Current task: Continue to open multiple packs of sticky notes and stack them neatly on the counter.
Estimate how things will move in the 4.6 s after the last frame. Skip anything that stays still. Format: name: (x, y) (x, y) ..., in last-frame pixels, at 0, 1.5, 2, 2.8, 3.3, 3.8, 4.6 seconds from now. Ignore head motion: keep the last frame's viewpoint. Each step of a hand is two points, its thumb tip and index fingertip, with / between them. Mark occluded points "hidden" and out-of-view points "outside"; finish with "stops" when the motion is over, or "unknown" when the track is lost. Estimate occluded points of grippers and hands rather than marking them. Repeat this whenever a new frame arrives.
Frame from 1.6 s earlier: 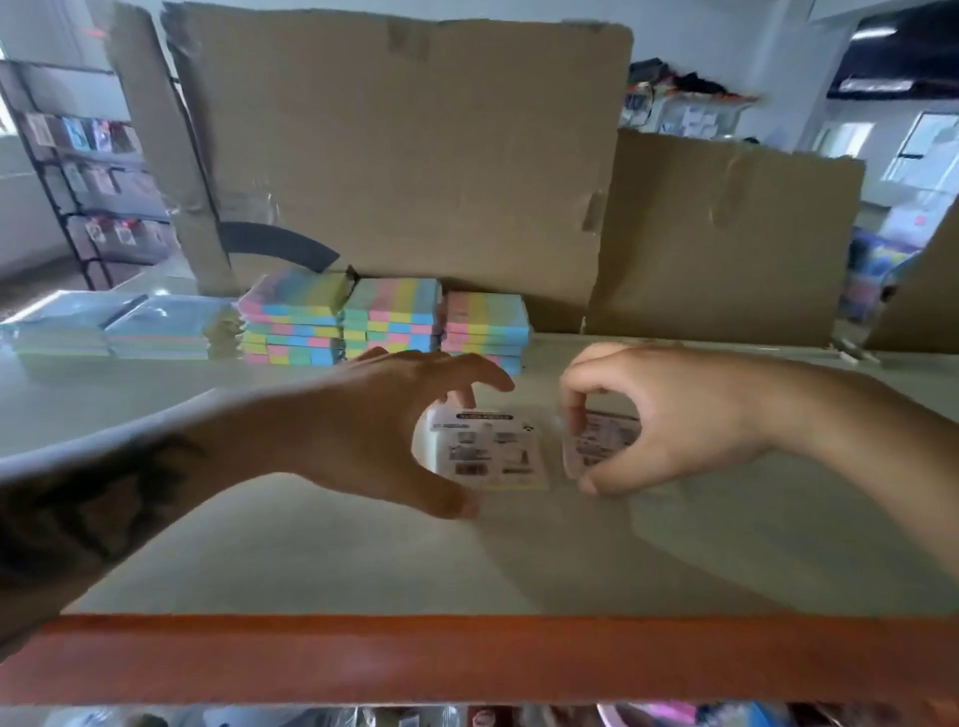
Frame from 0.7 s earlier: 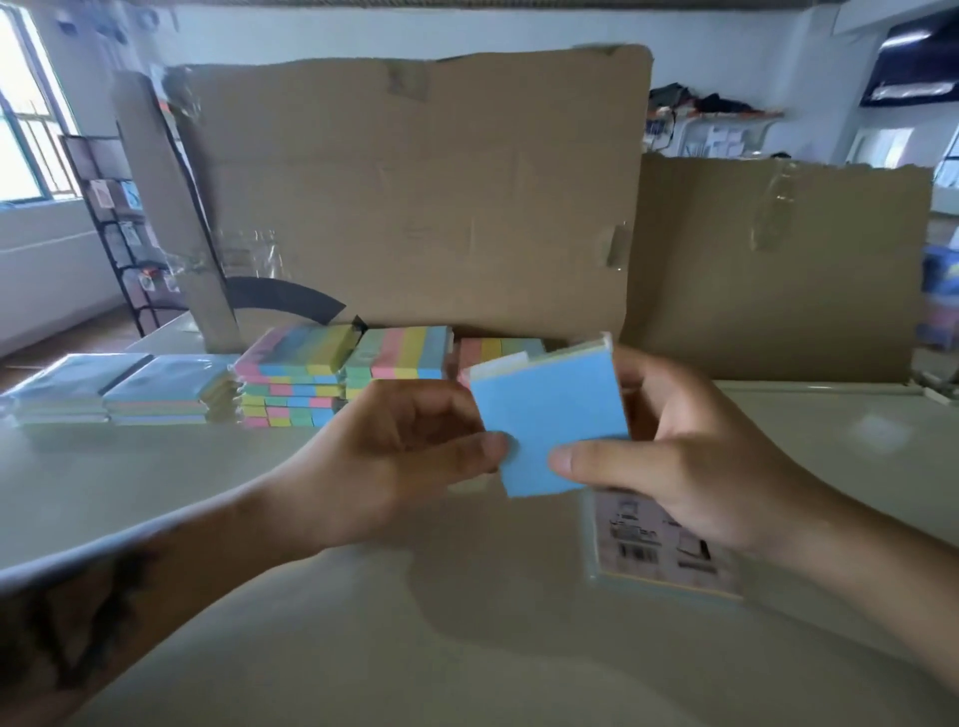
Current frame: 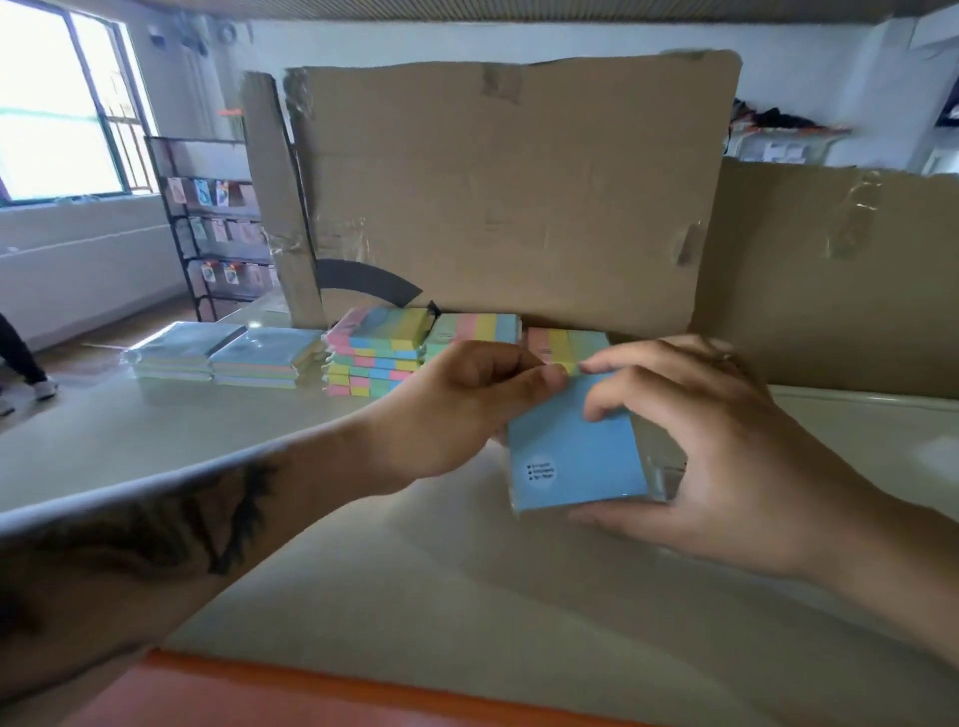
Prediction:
blue sticky note pack: (577, 445) (265, 334) stops
blue sticky note pack: (668, 483) (668, 483) (668, 483) (697, 481) (416, 458) (108, 379) (182, 326)
left hand: (557, 376)/(553, 415) (137, 470)/(187, 407) (386, 514)/(408, 437) (633, 502)/(613, 476) (392, 395)/(380, 389) (145, 464)/(154, 353) (184, 354)/(222, 302)
right hand: (570, 521)/(588, 421) (226, 355)/(254, 322) (430, 397)/(420, 366) (707, 436)/(688, 471) (434, 482)/(446, 418) (138, 404)/(175, 385) (91, 529)/(160, 445)

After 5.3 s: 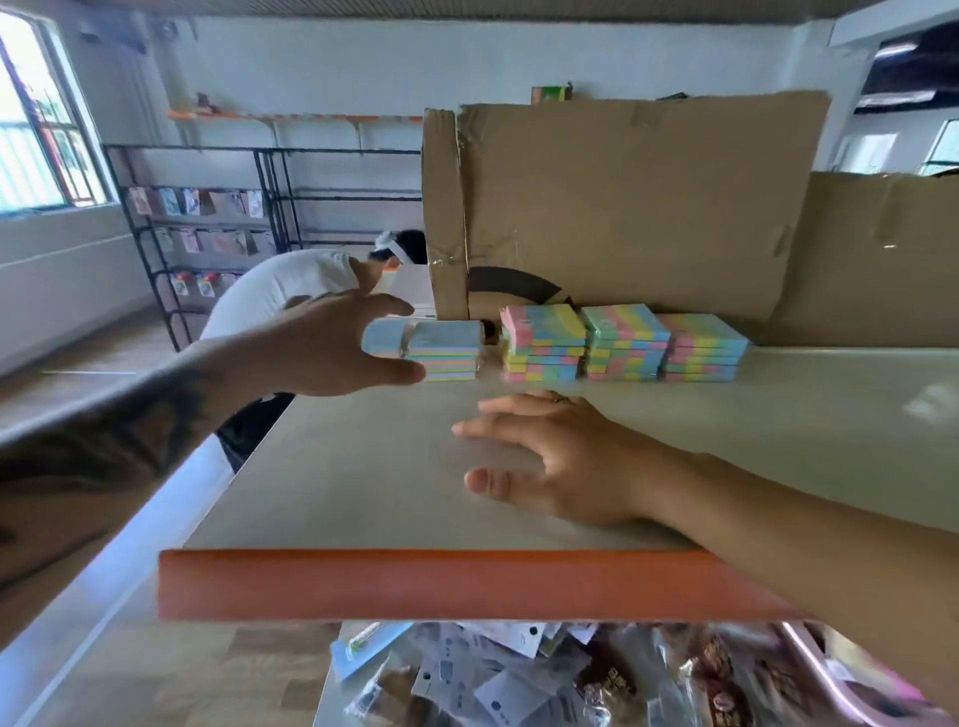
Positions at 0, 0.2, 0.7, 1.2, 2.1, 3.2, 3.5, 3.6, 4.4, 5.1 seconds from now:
yellow sticky note pack: hidden hidden hidden hidden outside outside (818, 449) (747, 443) (704, 404) (744, 331)
striped sticky note pack: hidden hidden outside outside outside outside outside outside (908, 441) (908, 441)
left hand: (428, 376)/(412, 315) (586, 441)/(533, 367) outside outside outside outside (880, 509)/(833, 418) (762, 496)/(762, 418) (748, 381)/(677, 420) (783, 333)/(739, 329)
right hand: (471, 476)/(452, 423) (602, 465)/(556, 405) outside outside outside outside outside/(942, 456) (925, 489)/(884, 450) (739, 408)/(734, 393) (801, 343)/(841, 333)

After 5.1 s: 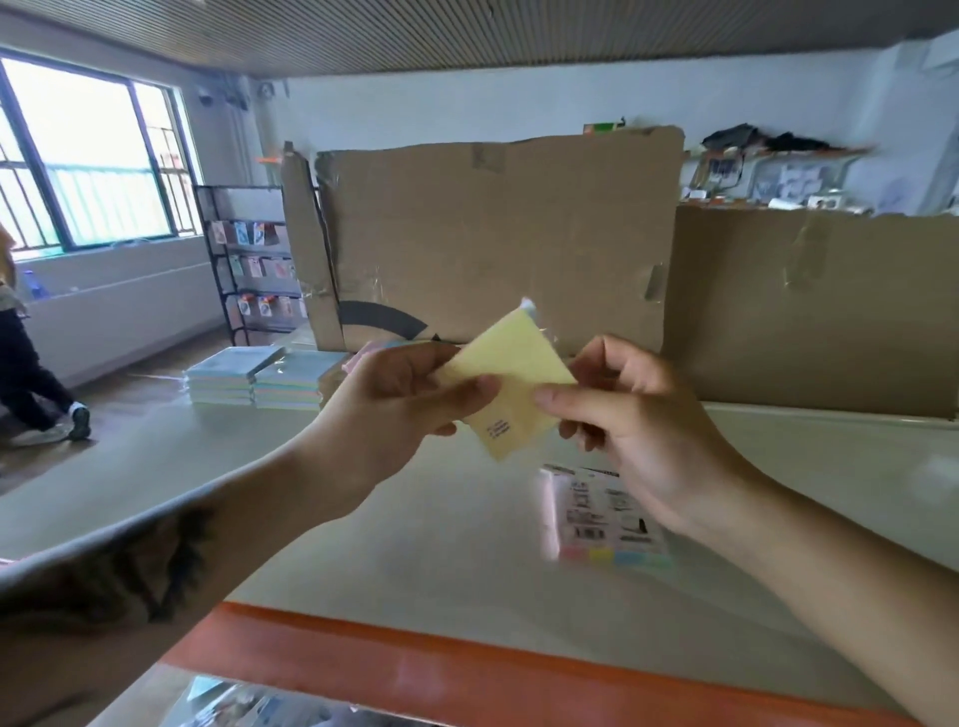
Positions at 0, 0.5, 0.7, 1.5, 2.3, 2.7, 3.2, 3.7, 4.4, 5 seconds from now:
yellow sticky note pack: (506, 382) (588, 403) (660, 339) (666, 418) hidden hidden hidden (655, 423) stops
striped sticky note pack: (602, 517) (602, 517) (602, 517) (598, 510) (591, 450) (593, 411) (565, 459) (558, 363) (548, 368) (565, 370)
left hand: (492, 388)/(494, 380) (566, 376)/(563, 400) (613, 459)/(585, 433) (592, 557)/(589, 461) (575, 418)/(564, 448) (553, 418)/(553, 437) (542, 401)/(543, 443) (499, 525)/(491, 439) (491, 535)/(493, 448) outside
right hand: (527, 399)/(574, 392) (565, 467)/(574, 378) (641, 394)/(650, 331) (654, 442)/(649, 419) (600, 458)/(603, 438) (606, 441)/(585, 406) (574, 519)/(582, 437) (549, 409)/(558, 349) (548, 396)/(564, 359) outside

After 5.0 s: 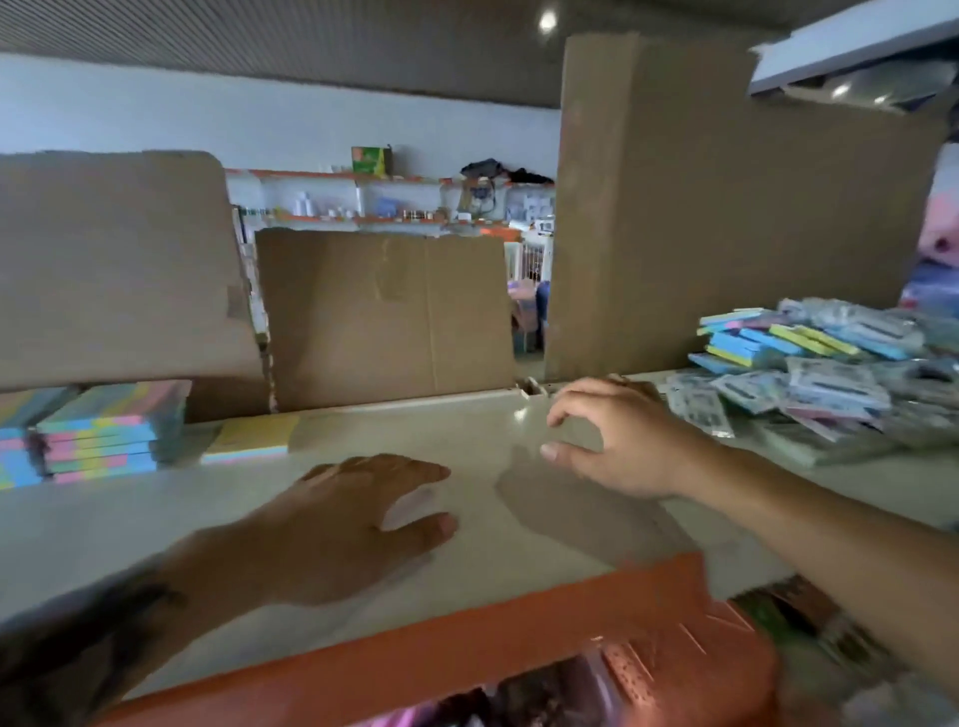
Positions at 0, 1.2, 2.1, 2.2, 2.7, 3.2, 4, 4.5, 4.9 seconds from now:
yellow sticky note pack: (698, 405) (667, 407) (142, 567) (102, 584) (99, 532) (134, 486) (256, 405) (330, 424) (329, 428)
blue sticky note pack: (754, 390) (777, 375) (324, 490) (311, 494) hidden hidden (360, 494) stops
left hand: (460, 516)/(459, 462) (666, 432)/(656, 388) (179, 622)/(211, 500) (141, 642)/(173, 507) (79, 506)/(101, 562) (83, 493)/(116, 503) (166, 520)/(178, 448) (189, 564)/(209, 484) (193, 562)/(210, 485)
right hand: (542, 446)/(549, 427) (737, 397)/(741, 370) (295, 531)/(303, 501) (274, 537)/(274, 503) (168, 523)/(159, 497) (152, 535)/(140, 474) (280, 457)/(263, 397) (336, 453)/(335, 425) (331, 451)/(319, 430)

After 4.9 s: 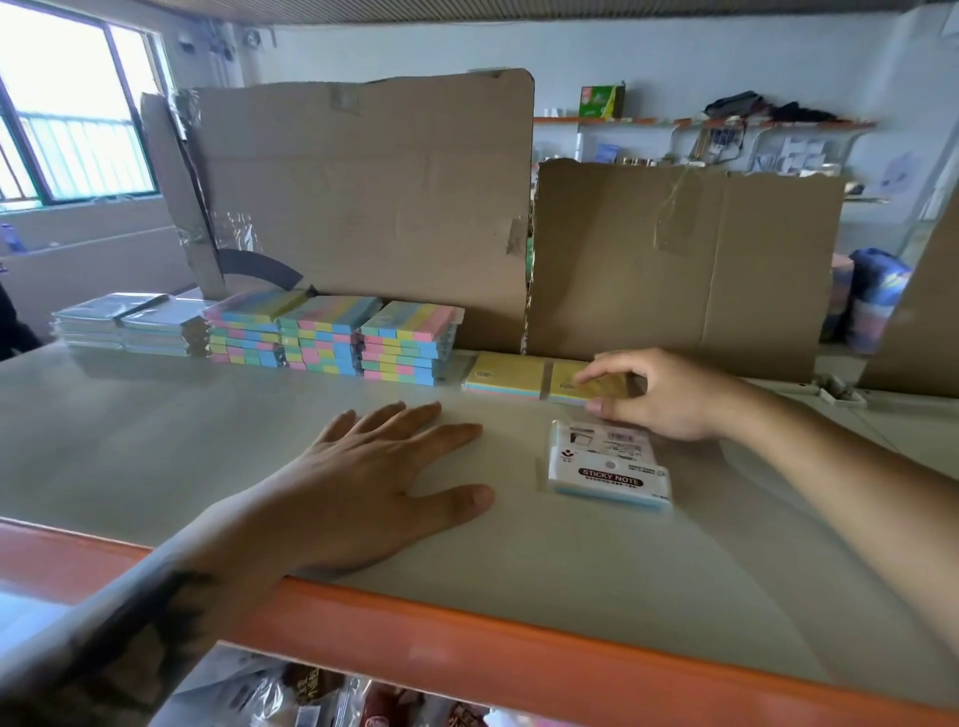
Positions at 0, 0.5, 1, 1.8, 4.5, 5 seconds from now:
blue sticky note pack: (608, 463) (601, 474) (527, 465) (465, 436) hidden hidden
left hand: (484, 491)/(483, 415) (503, 508)/(497, 428) (494, 466)/(494, 462) (438, 460)/(422, 349) unknown
right hand: (582, 408)/(571, 382) (590, 524)/(555, 448) (524, 415)/(526, 445) (462, 512)/(461, 409) (190, 539)/(295, 430) outside

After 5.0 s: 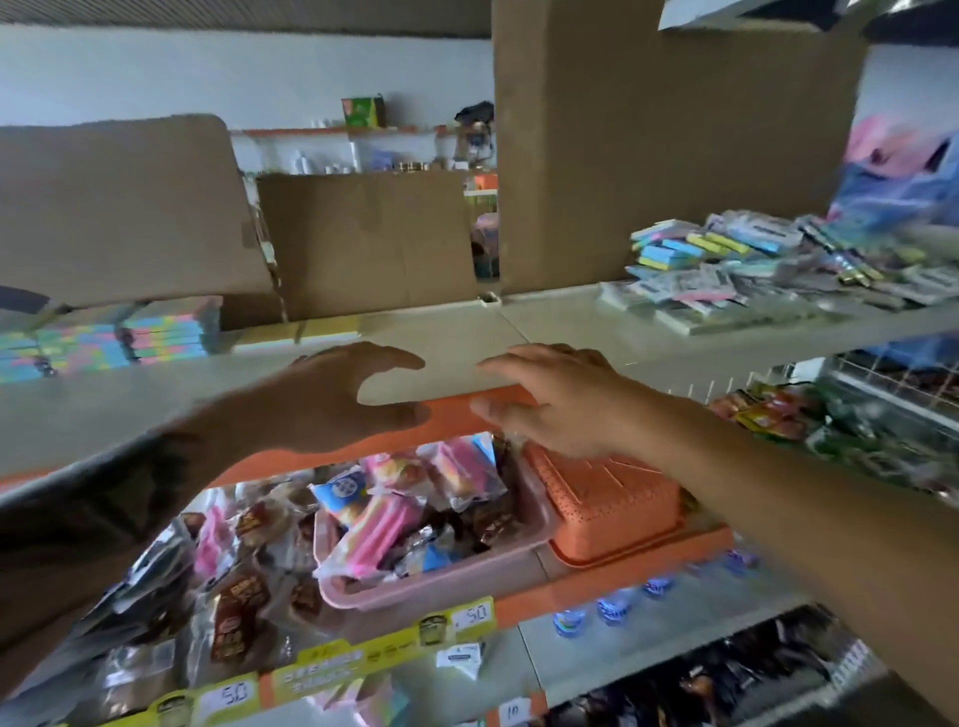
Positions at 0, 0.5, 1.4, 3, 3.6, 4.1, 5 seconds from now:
striped sticky note pack: hidden hidden (635, 276) (268, 358) (266, 342) (254, 337) hidden
striped sticky note pack: (695, 282) (695, 282) (691, 267) (361, 378) stops
left hand: (434, 404)/(431, 352) (655, 323)/(641, 298) (645, 301)/(635, 257) (244, 362)/(246, 376) (259, 342)/(265, 357) (239, 350)/(240, 294) unknown
right hand: (474, 397)/(478, 362) (708, 329)/(709, 308) (679, 288)/(699, 265) (259, 363)/(276, 363) (267, 359)/(261, 307) (255, 377)/(257, 327) (38, 436)/(65, 377)

